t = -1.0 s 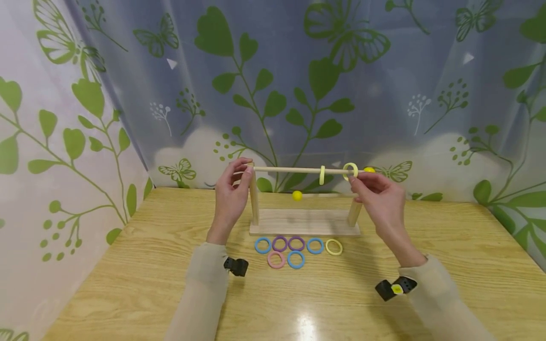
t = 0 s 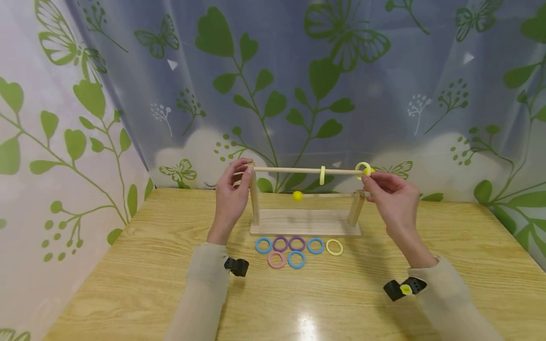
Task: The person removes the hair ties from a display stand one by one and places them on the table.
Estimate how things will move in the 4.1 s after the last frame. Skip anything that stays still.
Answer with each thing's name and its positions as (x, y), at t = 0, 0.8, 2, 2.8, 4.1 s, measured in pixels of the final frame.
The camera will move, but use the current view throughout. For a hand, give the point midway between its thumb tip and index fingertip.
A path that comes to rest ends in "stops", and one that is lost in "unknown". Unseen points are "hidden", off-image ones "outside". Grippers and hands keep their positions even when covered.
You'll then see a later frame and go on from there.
yellow hair tie: (363, 170) (373, 171) (379, 189) (366, 204) (342, 224)
right hand: (361, 177) (369, 178) (377, 193) (367, 204) (345, 219)

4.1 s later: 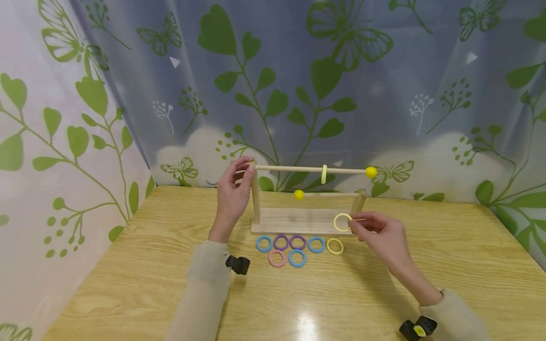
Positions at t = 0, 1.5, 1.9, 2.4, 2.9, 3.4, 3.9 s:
yellow hair tie: (343, 223) (319, 248) (317, 256) (316, 259) stops
right hand: (346, 219) (324, 240) (320, 247) (318, 249) (319, 251) (318, 251) (322, 246)

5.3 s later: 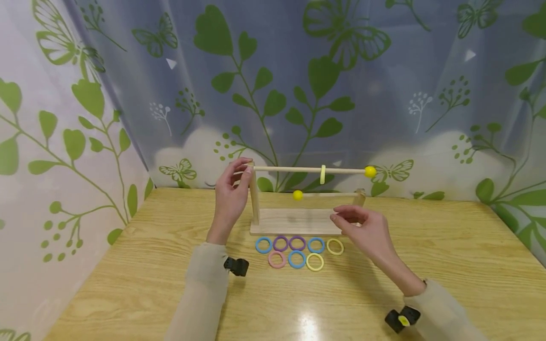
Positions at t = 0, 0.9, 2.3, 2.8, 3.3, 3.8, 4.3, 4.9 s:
yellow hair tie: (322, 174) (322, 174) (323, 174) (322, 173) (322, 173) (327, 172) (336, 171) (345, 172)
right hand: (330, 213) (331, 193) (319, 180) (322, 177) (322, 176) (328, 175) (336, 174) (346, 174)

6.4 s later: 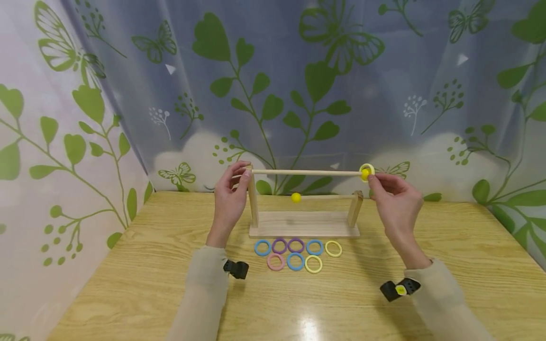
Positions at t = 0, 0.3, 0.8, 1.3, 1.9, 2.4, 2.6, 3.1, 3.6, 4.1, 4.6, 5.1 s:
yellow hair tie: (367, 172) (370, 173) (376, 178) (378, 188) (374, 199) (368, 211) (365, 215) (357, 225) (352, 234) (348, 244) (342, 252) (337, 259)
right hand: (367, 175) (369, 176) (376, 181) (379, 190) (376, 200) (371, 209) (369, 212) (361, 220) (355, 227) (351, 235) (345, 244) (339, 249)

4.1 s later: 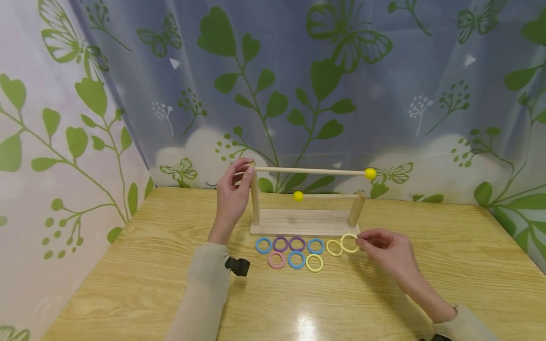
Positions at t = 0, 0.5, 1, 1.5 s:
yellow hair tie: (350, 243) (343, 251) (338, 258) (335, 262)
right hand: (353, 235) (346, 243) (340, 248) (337, 252)

